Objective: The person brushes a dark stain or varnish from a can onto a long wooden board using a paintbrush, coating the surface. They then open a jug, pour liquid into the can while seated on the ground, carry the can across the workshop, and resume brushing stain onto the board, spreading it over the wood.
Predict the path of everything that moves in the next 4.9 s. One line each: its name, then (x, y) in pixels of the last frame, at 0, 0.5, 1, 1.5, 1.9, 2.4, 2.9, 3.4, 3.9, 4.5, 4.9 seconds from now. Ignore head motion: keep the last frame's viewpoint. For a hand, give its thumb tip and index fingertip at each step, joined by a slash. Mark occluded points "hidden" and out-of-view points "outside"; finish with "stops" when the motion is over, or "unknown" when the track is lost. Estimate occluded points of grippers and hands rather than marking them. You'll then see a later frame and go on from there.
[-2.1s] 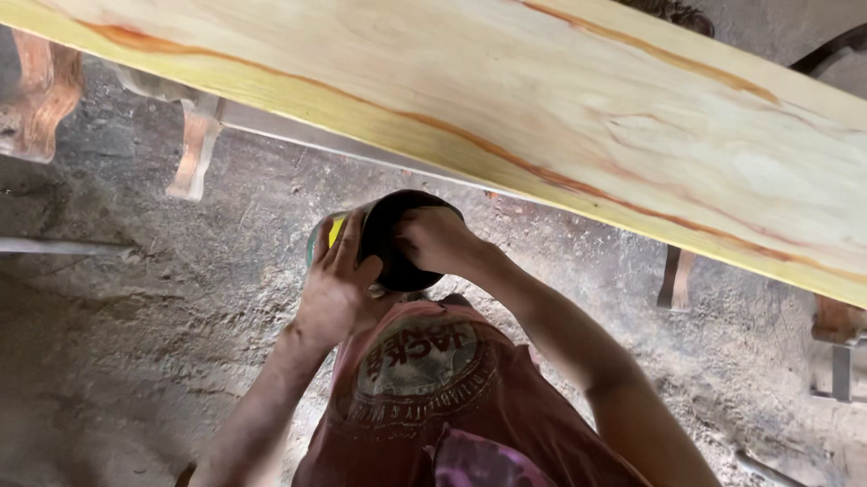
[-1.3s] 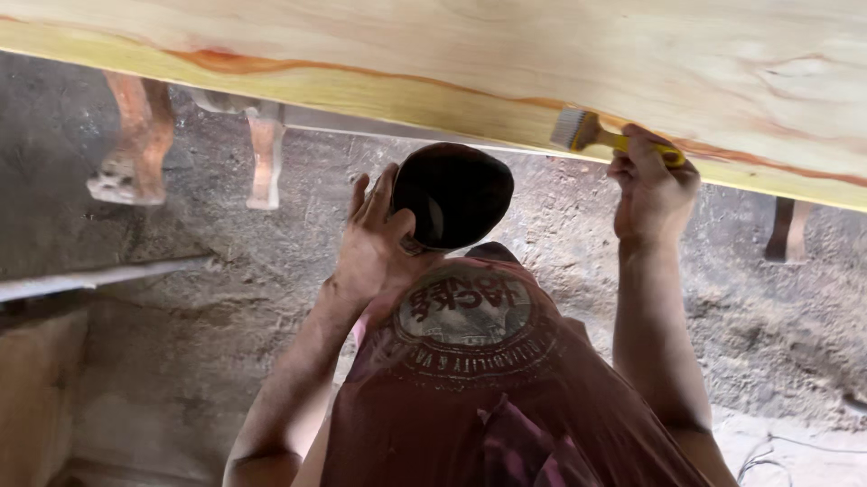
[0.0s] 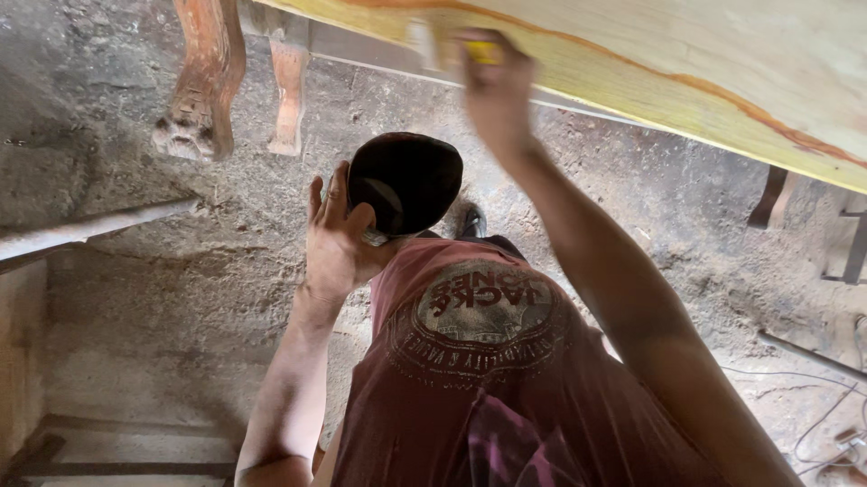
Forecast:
green can with yellow label: (401, 185) (397, 172) (413, 167) (406, 167) (411, 172) (392, 165) (216, 188) outside outside outside outside
yellow-handled paintbrush: (458, 49) (529, 134) (545, 138) (766, 138) (453, 65) (782, 147) (489, 22) (332, 7) outside outside (283, 1)
left hand: (413, 233)/(368, 216) (405, 222)/(363, 203) (413, 218)/(374, 196) (405, 218)/(368, 194) (411, 223)/(371, 197) (393, 222)/(349, 203) (249, 251)/(191, 254) (29, 236)/outside outside outside outside
right hand: (469, 50)/(469, 39) (547, 126)/(538, 127) (562, 136)/(555, 140) (772, 133)/(754, 139) (471, 62)/(463, 53) (800, 111)/(773, 113) (483, 11)/(480, 21) (335, 2)/outside outside (215, 24)/(210, 11) outside/(261, 20)

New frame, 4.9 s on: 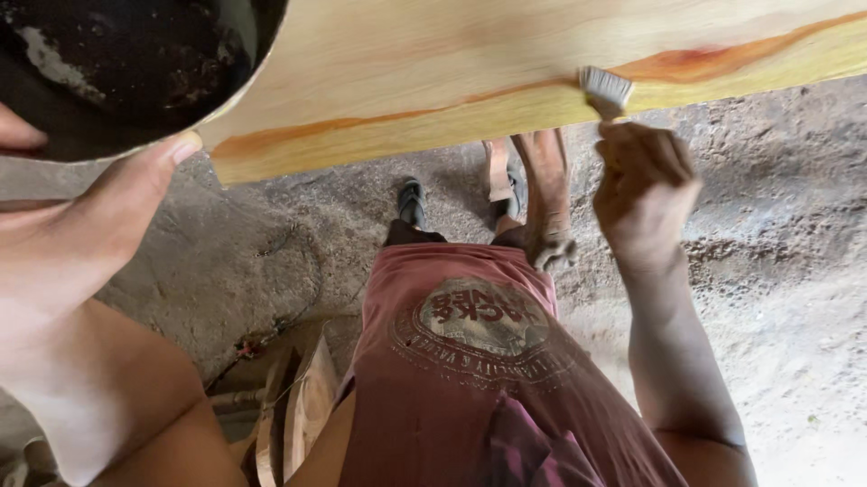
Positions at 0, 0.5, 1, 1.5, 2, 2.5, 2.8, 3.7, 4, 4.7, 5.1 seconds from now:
green can with yellow label: (135, 70) outside (39, 165) (43, 95) (52, 158) (57, 178) (57, 184) (61, 183) (73, 151) (104, 116) (45, 113)
yellow-handled paintbrush: (612, 114) (328, 174) (231, 147) (333, 143) (410, 140) (522, 129) (288, 153) (419, 176) (546, 130) (700, 111) (809, 71)
left hand: (164, 179)/(126, 175) (56, 248)/outside (92, 249)/(73, 275) (100, 183)/(89, 209) (68, 218)/(15, 224) (98, 220)/(51, 228) (95, 224)/(50, 232) (105, 239)/(65, 243) (113, 248)/(80, 242) (107, 228)/(82, 214) (85, 247)/(67, 239)
right hand: (591, 122)/(583, 135) (335, 192)/(332, 189) (281, 177)/(251, 179) (168, 124)/(148, 112) (441, 134)/(431, 144) (527, 118)/(526, 114) (309, 146)/(310, 139) (421, 179)/(417, 179) (571, 125)/(570, 125) (738, 104)/(730, 108) (821, 85)/(789, 97)

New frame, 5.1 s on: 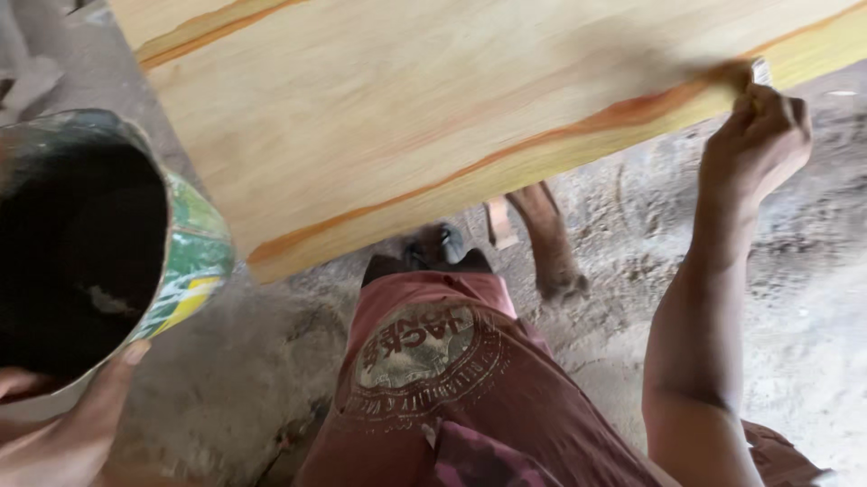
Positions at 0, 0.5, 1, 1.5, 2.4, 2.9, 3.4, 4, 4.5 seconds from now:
green can with yellow label: (102, 250) (32, 250) (45, 252) (95, 277) (91, 298) (41, 287) outside outside (29, 41)
yellow-handled paintbrush: (753, 84) (569, 170) (342, 270) (305, 305) (324, 275) (270, 174) (234, 39) (364, 9) (212, 135)
left hand: (138, 362)/(121, 357) (81, 324)/(16, 344) (71, 301)/(6, 305) (106, 325)/(51, 316) (98, 348)/(43, 337) (65, 332)/(4, 327) outside outside (27, 106)/outside
right hand: (768, 93)/(743, 108) (573, 172)/(570, 180) (343, 276)/(344, 278) (300, 314)/(305, 310) (330, 293)/(330, 286) (288, 196)/(271, 183) (258, 58)/(247, 65) (369, 33)/(364, 36) (219, 168)/(201, 149)

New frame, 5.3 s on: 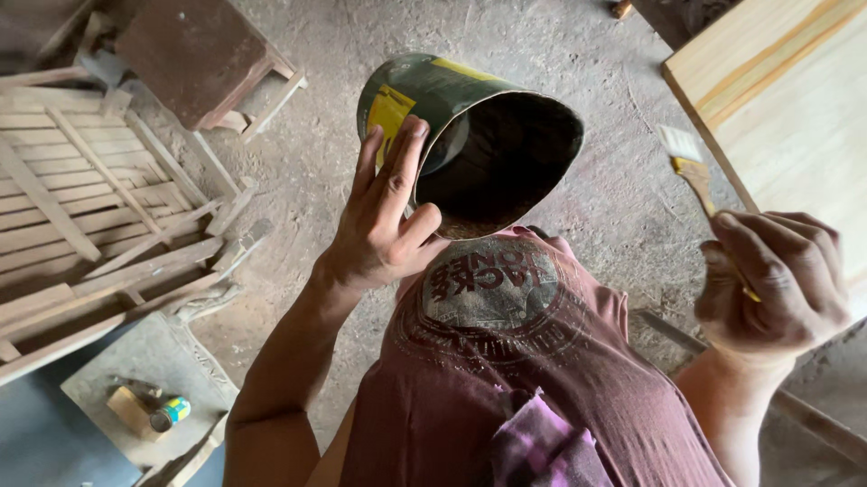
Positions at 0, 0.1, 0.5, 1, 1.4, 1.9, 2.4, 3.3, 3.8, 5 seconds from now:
green can with yellow label: (467, 146) (464, 148) (436, 173) (401, 197) (436, 183) (508, 178) (583, 199) (444, 77) outside outside
yellow-handled paintbrush: (704, 200) (682, 195) (621, 172) (529, 172) (594, 201) (741, 257) outside (733, 32) outside outside
left hand: (459, 219)/(416, 217) (453, 222)/(412, 222) (445, 241)/(399, 225) (405, 252)/(364, 243) (424, 235)/(392, 212) (490, 239)/(461, 212) (561, 256)/(539, 228) (444, 137)/(402, 117) (309, 42)/(271, 35) outside
right hand: (715, 239)/(720, 224) (693, 232)/(698, 217) (635, 202)/(641, 192) (549, 207)/(542, 196) (590, 241)/(592, 215) (712, 290)/(746, 273) (845, 333)/outside (737, 67)/(754, 45) outside outside

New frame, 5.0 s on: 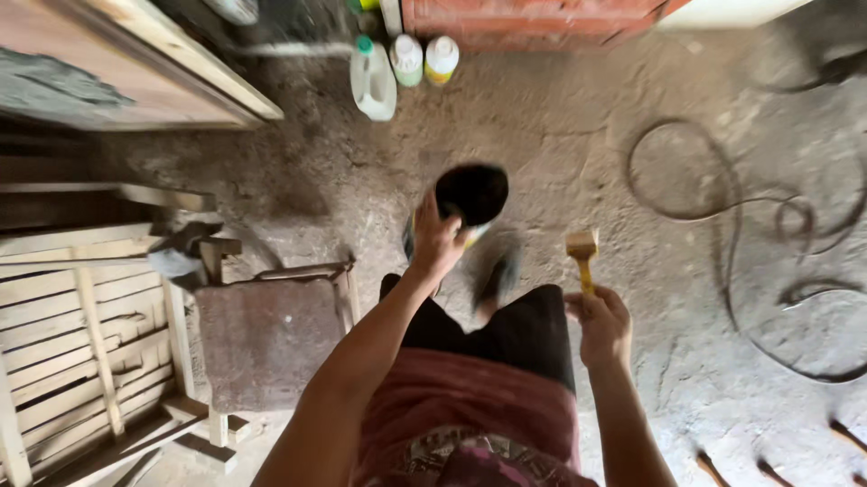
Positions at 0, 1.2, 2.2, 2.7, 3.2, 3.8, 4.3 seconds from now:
green can with yellow label: (467, 200) (454, 151) (454, 151) (454, 151) (454, 151) (462, 157) (492, 124)
yellow-handled paintbrush: (585, 266) (519, 161) (490, 97) (484, 113) (492, 125) (518, 99) (515, 104)
white bottle with pale green label: (406, 60) (406, 60) (311, 89) (289, 90) (270, 90) stops
left hand: (479, 222)/(463, 212) (447, 240)/(431, 222) (306, 113)/(279, 105) unknown
right hand: (585, 281)/(578, 270) (532, 177)/(529, 180) (508, 101)/(508, 104) (500, 117)/(501, 117) (502, 129)/(503, 127) (537, 96)/(538, 107) (524, 103)/(522, 104)

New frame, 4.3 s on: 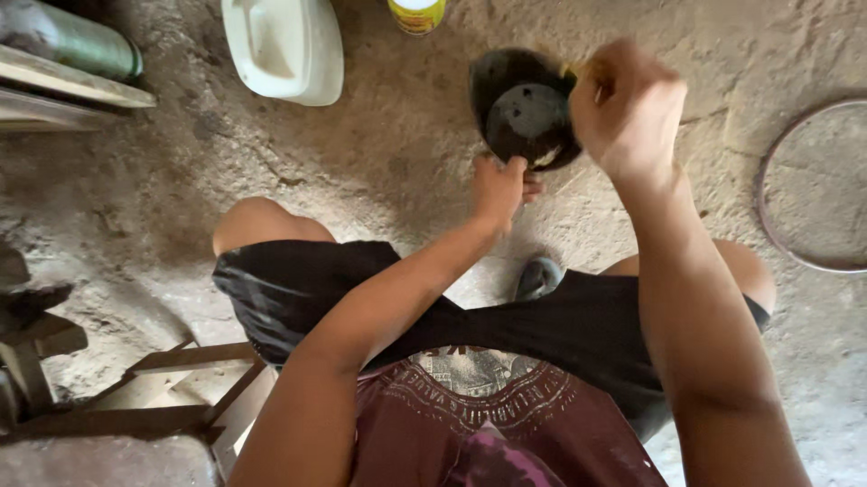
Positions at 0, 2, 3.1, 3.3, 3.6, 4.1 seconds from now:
green can with yellow label: (526, 111) (531, 69) (516, 80) stops
yellow-handled paintbrush: (583, 74) hidden (616, 14) (551, 20) (424, 81) (411, 85)
white bottle with yellow label: (416, 12) hidden (437, 92) (439, 106) (414, 141) (420, 139)
right hand: (604, 73)/(599, 74) (536, 130)/(529, 112) (627, 21)/(612, 40) (571, 30)/(550, 11) (417, 146)/(410, 96) (381, 161)/(378, 92)

